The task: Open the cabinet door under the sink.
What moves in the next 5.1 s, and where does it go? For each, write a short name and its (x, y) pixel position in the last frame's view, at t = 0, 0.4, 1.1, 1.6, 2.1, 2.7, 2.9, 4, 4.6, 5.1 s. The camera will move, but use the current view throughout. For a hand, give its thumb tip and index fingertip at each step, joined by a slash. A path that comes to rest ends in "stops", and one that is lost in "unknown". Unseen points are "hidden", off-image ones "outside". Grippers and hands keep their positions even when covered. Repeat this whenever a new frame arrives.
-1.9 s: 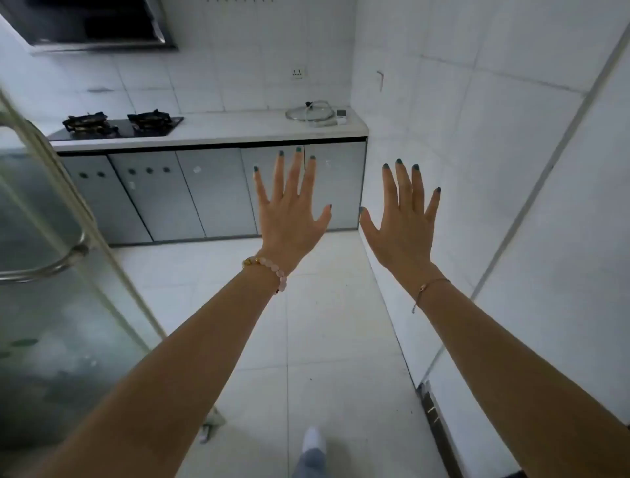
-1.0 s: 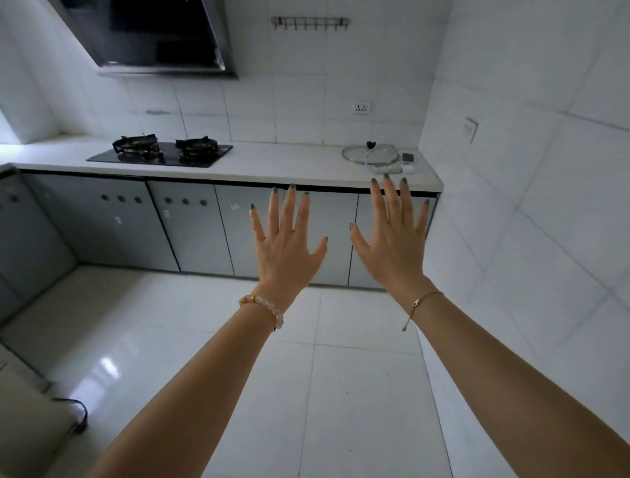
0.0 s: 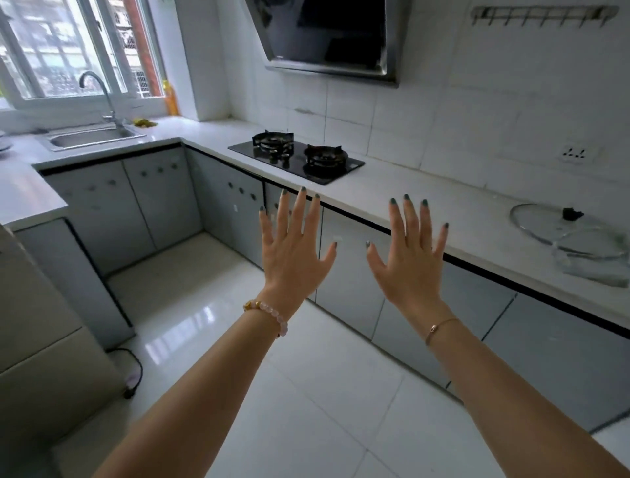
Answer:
grey cabinet door with round vents: (165, 197) (165, 197) (165, 197) (165, 197) (165, 197) (165, 197) (165, 197) (165, 197) (177, 189) (185, 190)
left hand: (335, 242)/(312, 193) (261, 186)/(241, 152) (191, 158)/(170, 134) (179, 136)/(161, 115) (158, 125)/(140, 106) (126, 121)/(108, 104) (121, 126)/(104, 111) (117, 147)/(101, 139) (116, 149)/(100, 141) (126, 147)/(113, 139)
right hand: (372, 241)/(396, 201) (291, 186)/(304, 156) (214, 154)/(220, 134) (198, 132)/(200, 113) (175, 122)/(177, 104) (141, 115)/(141, 100) (136, 120)/(135, 106) (143, 154)/(134, 157) (145, 154)/(136, 159) (167, 158)/(159, 165)

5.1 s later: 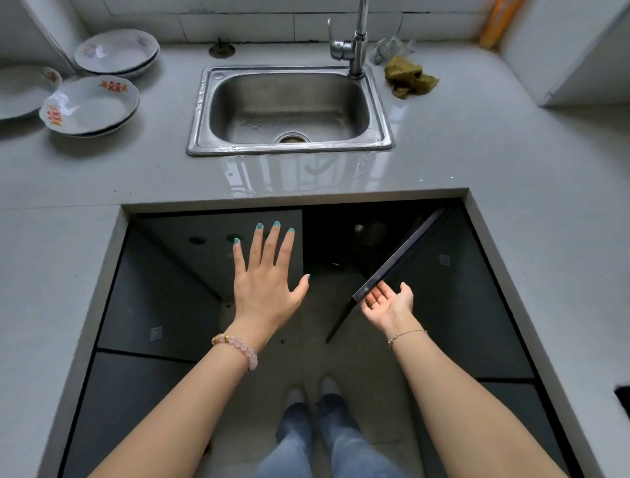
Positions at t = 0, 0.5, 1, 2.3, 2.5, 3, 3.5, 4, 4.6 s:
grey cabinet door with round vents: (394, 268) (411, 296) (429, 302) (447, 300) stops
grey cabinet door with round vents: (226, 256) (226, 256) (226, 256) (231, 255) (230, 254) (231, 267) (203, 303) (175, 324) (180, 339)
left hand: (304, 274)/(285, 230) (339, 280)/(327, 232) (341, 277)/(328, 230) (270, 209)/(289, 204) (274, 208)/(291, 203) (258, 271)/(273, 274) (187, 344)/(189, 353) (141, 382)/(106, 382) (225, 313)/(198, 282)
right hand: (396, 282)/(369, 279) (475, 322)/(443, 319) (463, 331)/(493, 325) (359, 253)/(371, 231) (356, 249)/(369, 226) (333, 262)/(345, 232) (287, 273)/(295, 240) (259, 283)/(264, 247) (296, 272)/(302, 241)

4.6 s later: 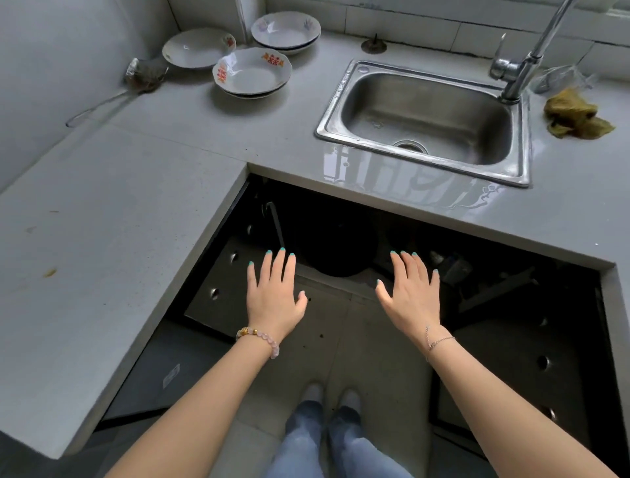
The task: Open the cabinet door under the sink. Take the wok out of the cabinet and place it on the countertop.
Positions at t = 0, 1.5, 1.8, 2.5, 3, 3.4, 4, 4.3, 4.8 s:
black wok with long handle: (335, 241) (335, 241) (335, 241) (339, 246) (340, 262) (341, 271) (343, 291) (347, 334) (340, 357)
left hand: (301, 290)/(288, 253) (365, 309)/(363, 290) (366, 308)/(361, 292) (353, 306)/(357, 306) (362, 307)/(359, 308) (361, 316)/(357, 315) (372, 364)/(367, 364) (381, 427)/(378, 427) outside
right hand: (380, 279)/(396, 252) (392, 302)/(401, 287) (394, 296)/(405, 281) (355, 319)/(356, 317) (351, 340)/(355, 340) (350, 348)/(355, 348) (362, 416)/(371, 417) outside outside

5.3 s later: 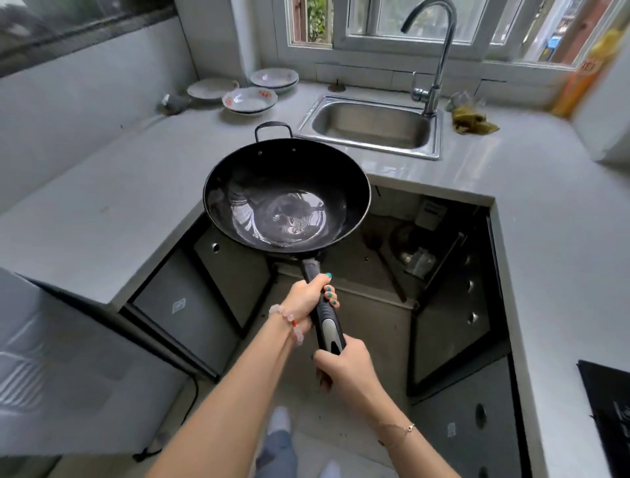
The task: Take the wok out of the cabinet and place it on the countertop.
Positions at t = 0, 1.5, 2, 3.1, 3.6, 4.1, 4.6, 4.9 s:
black wok with long handle: (287, 195) (250, 103) (376, 137) (411, 127) (389, 120) (264, 127) (190, 142) (173, 143)
left hand: (332, 278)/(325, 282) (279, 155)/(270, 156) (395, 197)/(389, 195) (441, 186)/(437, 183) (413, 175)/(408, 174) (289, 164)/(284, 166) (213, 162)/(204, 162) (194, 163)/(187, 160)
right hand: (318, 361)/(325, 359) (250, 195)/(257, 196) (360, 233)/(366, 234) (406, 221)/(410, 222) (378, 213)/(383, 214) (265, 203)/(271, 202) (192, 191)/(198, 190) (175, 188)/(181, 187)

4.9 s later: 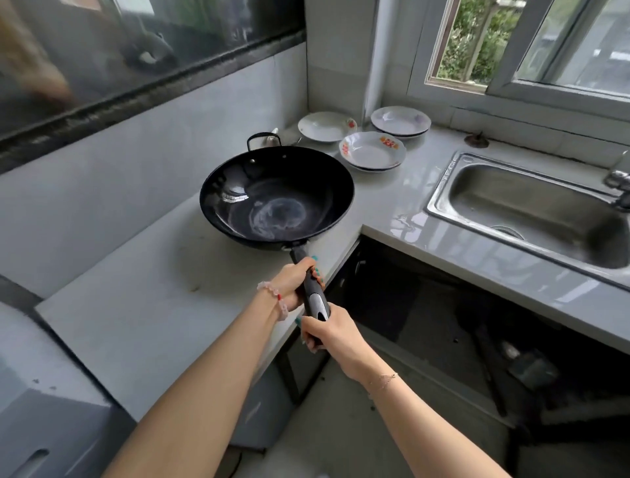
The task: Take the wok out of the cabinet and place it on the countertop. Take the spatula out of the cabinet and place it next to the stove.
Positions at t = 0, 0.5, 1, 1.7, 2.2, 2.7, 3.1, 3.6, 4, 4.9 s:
black wok with long handle: (277, 196) (273, 189) (277, 182) (277, 182) (277, 182) hidden hidden hidden hidden hidden
metal spatula with wooden handle: (482, 358) (482, 358) (482, 358) (482, 358) (482, 358) (482, 358) (482, 358) (480, 356) (478, 357) (527, 407)
left hand: (317, 265)/(311, 267) (310, 258)/(310, 267) (300, 295)/(313, 302) (460, 438)/(475, 451) (478, 404)/(490, 418) (450, 387)/(446, 363) (426, 415)/(426, 392) (432, 406)/(425, 392) (432, 410)/(425, 396) outside/(490, 445)
right hand: (298, 323)/(307, 324) (293, 303)/(297, 312) (361, 333)/(346, 346) (584, 471)/(567, 477) (585, 470)/(574, 469) (517, 434)/(518, 434) (493, 430)/(502, 423) (497, 412)/(504, 409) (483, 401)/(486, 403) outside

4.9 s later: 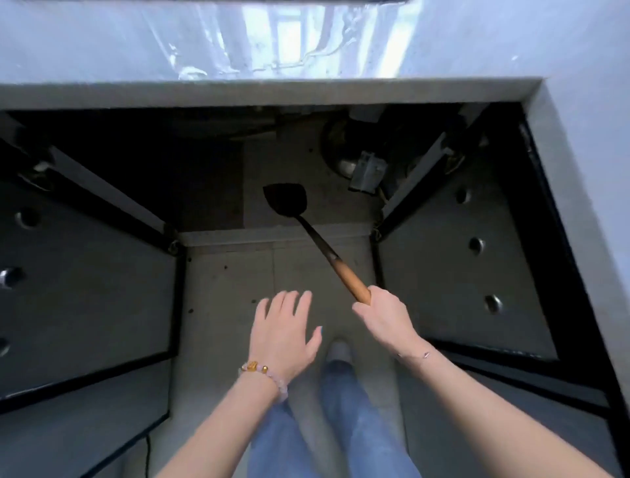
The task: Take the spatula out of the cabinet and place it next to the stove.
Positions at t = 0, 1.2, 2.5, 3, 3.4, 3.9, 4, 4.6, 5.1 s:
left hand: (318, 332)/(304, 301) outside unknown
right hand: (358, 307)/(366, 311) outside unknown

